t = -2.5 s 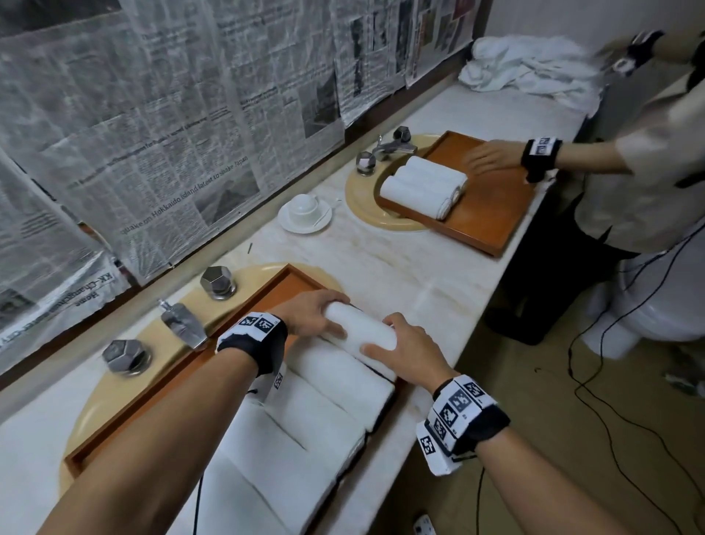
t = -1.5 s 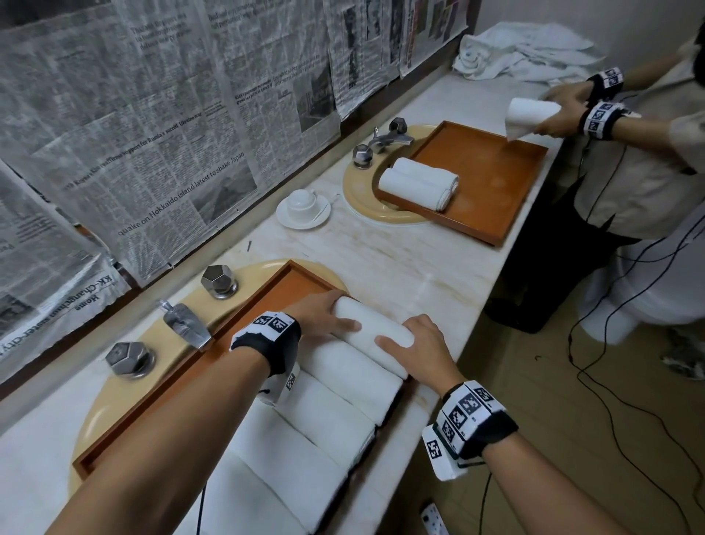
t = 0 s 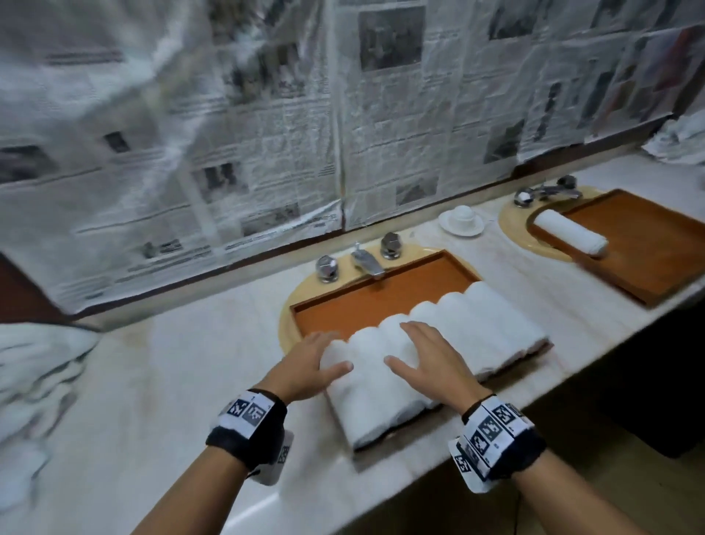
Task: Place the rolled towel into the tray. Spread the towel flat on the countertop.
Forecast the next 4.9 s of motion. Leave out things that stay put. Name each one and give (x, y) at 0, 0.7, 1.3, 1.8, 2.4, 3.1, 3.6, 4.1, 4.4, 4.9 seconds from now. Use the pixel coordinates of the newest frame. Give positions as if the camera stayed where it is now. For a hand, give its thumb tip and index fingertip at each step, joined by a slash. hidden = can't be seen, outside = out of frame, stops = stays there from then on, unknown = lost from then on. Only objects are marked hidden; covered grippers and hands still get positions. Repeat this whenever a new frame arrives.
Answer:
white hand towel: (18, 463) (18, 463) (18, 463) (18, 463) outside outside outside outside outside outside
left hand: (351, 363)/(340, 332) (81, 508)/(72, 469) outside outside outside outside outside outside outside outside
right hand: (388, 355)/(402, 320) (136, 467)/(158, 407) (14, 454)/(33, 411) outside outside (198, 427)/(201, 422) outside outside (250, 476)/(253, 480) (243, 442)/(243, 445)

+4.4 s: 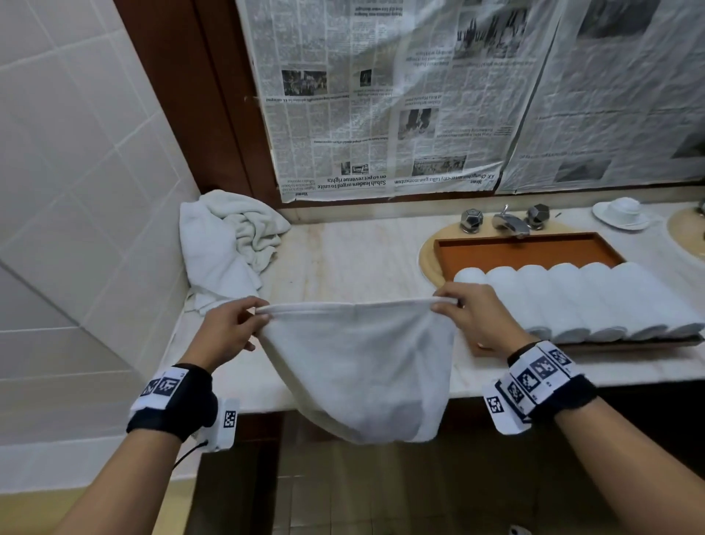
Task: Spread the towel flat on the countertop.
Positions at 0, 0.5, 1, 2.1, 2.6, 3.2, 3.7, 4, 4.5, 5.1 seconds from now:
white hand towel: (361, 370) (351, 382) (346, 357) (393, 379) (379, 371) (351, 335) (353, 336) (356, 325) (357, 319) (354, 326)
left hand: (265, 315)/(269, 311) (253, 283)/(258, 285) (244, 273)/(248, 275) (289, 312)/(292, 318) (274, 290)/(274, 294) (268, 238)/(266, 241) (286, 238)/(285, 237) (296, 235)/(296, 237) (301, 233)/(299, 229) (327, 271)/(321, 260)
right hand: (433, 305)/(435, 308) (433, 283)/(433, 285) (430, 254)/(426, 257) (503, 285)/(501, 290) (480, 271)/(477, 275) (421, 227)/(422, 233) (406, 228)/(406, 233) (401, 230)/(399, 234) (391, 225)/(397, 216) (371, 269)/(377, 253)

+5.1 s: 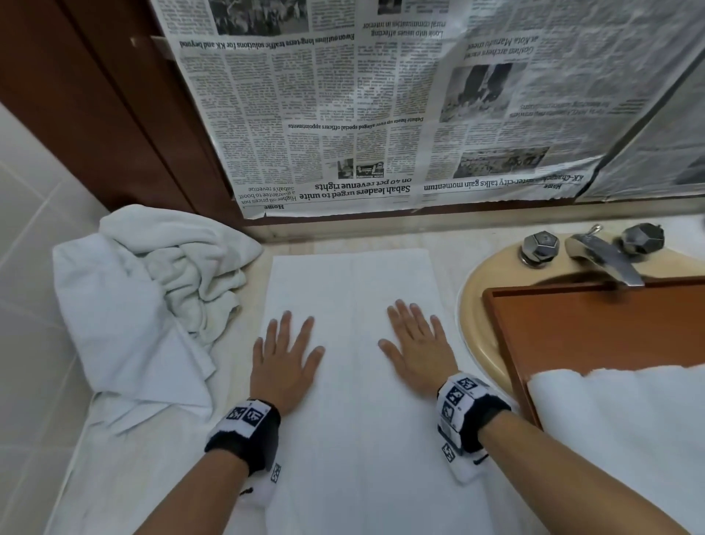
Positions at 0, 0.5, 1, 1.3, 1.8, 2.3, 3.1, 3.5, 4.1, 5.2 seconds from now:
white hand towel: (358, 403) (358, 422) (356, 439) (354, 448) (360, 452) (357, 458) (356, 467) (355, 455) (352, 440) (355, 383)
left hand: (317, 351)/(307, 320) (327, 419)/(305, 376) (341, 482)/(332, 433) (310, 497)/(307, 441) outside/(337, 491) outside outside/(259, 515) (315, 534)/(296, 475) (342, 469)/(340, 416) (319, 297)/(315, 274)
right hand: (387, 340)/(395, 307) (381, 404)/(388, 363) (372, 482)/(383, 430) (405, 474)/(418, 424) (376, 529)/(386, 476) (378, 524)/(390, 465) outside/(398, 468) (397, 516)/(409, 457) (357, 466)/(362, 435) (371, 296)/(375, 272)

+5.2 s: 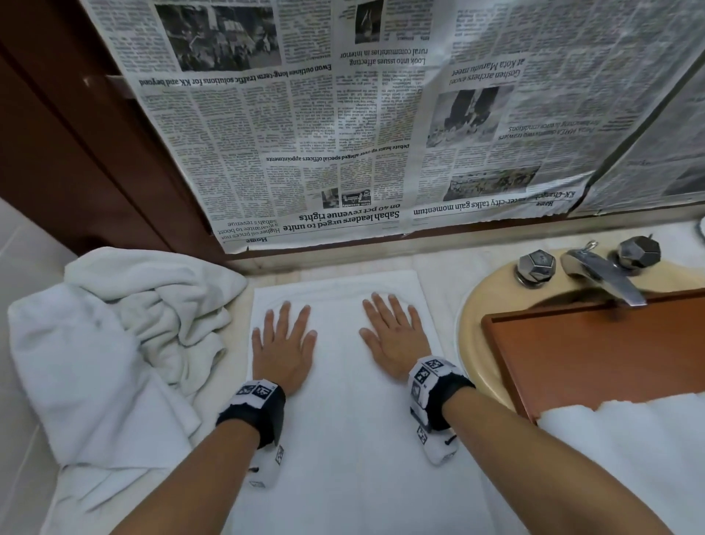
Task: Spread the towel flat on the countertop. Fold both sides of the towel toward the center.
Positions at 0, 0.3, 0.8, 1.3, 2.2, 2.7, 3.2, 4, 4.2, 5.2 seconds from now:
white hand towel: (352, 425) (355, 414) (362, 428) (370, 418) (340, 430) (320, 430) (313, 438) (331, 463) (330, 470) (310, 481)
left hand: (309, 332)/(304, 306) (283, 324)/(265, 305) (427, 308)/(413, 300) (420, 299)/(417, 301) (360, 291)/(355, 288) (272, 320)/(266, 326) (273, 340)/(262, 336) (287, 385)/(283, 383) (286, 385)/(281, 384) (252, 387)/(251, 391)
right hand: (365, 328)/(367, 300) (411, 309)/(422, 286) (429, 411)/(443, 393) (447, 370)/(451, 369) (399, 368)/(402, 377) (286, 404)/(283, 407) (288, 451)/(304, 435) (341, 500)/(355, 495) (336, 506)/(351, 509) outside

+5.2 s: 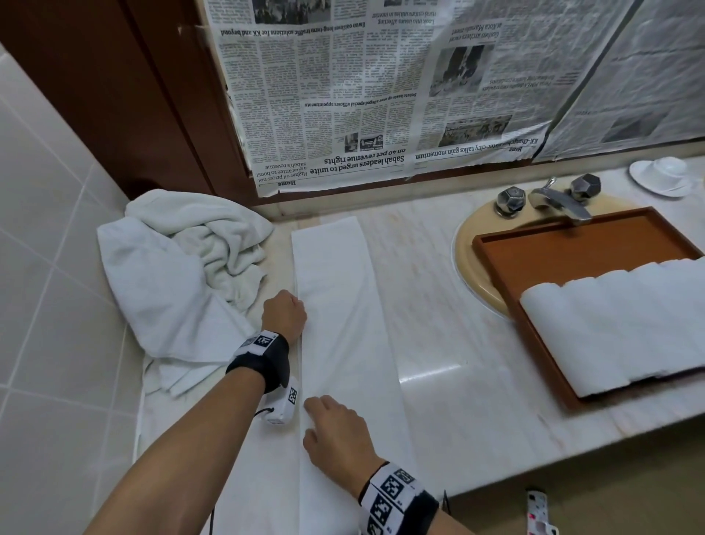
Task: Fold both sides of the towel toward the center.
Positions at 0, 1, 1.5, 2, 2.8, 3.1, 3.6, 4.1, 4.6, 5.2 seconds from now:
white hand towel: (350, 370) (343, 361) (340, 336) (342, 335) (374, 344) (387, 340) (387, 355) (390, 353) (396, 358) (389, 363)
left hand: (296, 302)/(294, 307) (315, 296)/(304, 274) (310, 264)/(302, 248) (300, 262)/(294, 246) (353, 293)/(340, 270) (355, 272)/(343, 255) (353, 330)/(344, 305) (368, 371)/(365, 342) (371, 378)/(374, 373) (345, 391)/(355, 387)
right hand: (314, 426)/(311, 410) (353, 305)/(349, 280) (343, 262)/(346, 241) (371, 254)/(374, 235) (387, 305)/(385, 278) (391, 281)/(389, 258) (404, 344)/(398, 317) (423, 378)/(416, 349) (438, 429)/(445, 429) outside/(373, 527)

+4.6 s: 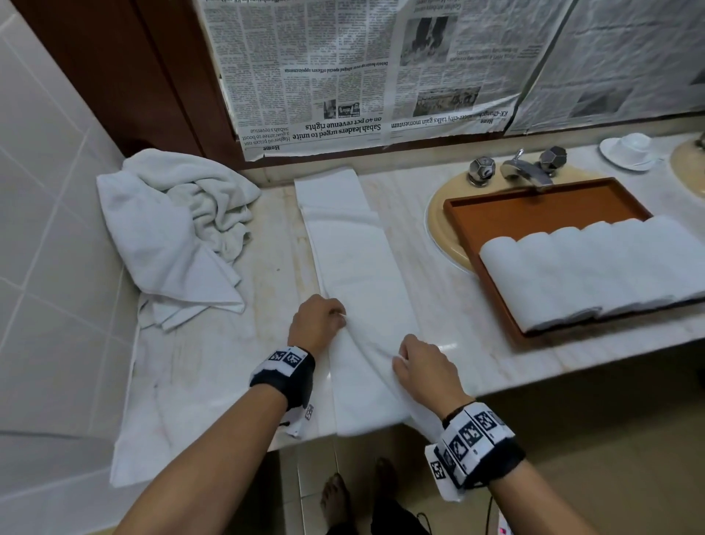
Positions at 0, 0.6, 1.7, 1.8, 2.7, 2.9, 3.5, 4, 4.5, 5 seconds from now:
white hand towel: (366, 303) (359, 308) (354, 321) (357, 316) (363, 291) (364, 290) (366, 291) (369, 296) (374, 299) (374, 300)
left hand: (341, 318)/(344, 314) (317, 328)/(327, 325) (342, 344)/(337, 315) (348, 330)/(341, 304) (348, 301)/(341, 277) (340, 303)/(331, 279) (364, 367)/(349, 359) (344, 390)/(347, 390) (357, 386)/(350, 382) (353, 393)/(355, 389)
right hand: (395, 355)/(402, 356) (335, 453)/(334, 432) (371, 338)/(369, 310) (371, 322)/(373, 297) (384, 300)/(379, 280) (399, 310)/(394, 289) (397, 346)/(398, 308) (409, 358)/(404, 341) (418, 405)/(423, 393) (427, 418)/(431, 412)

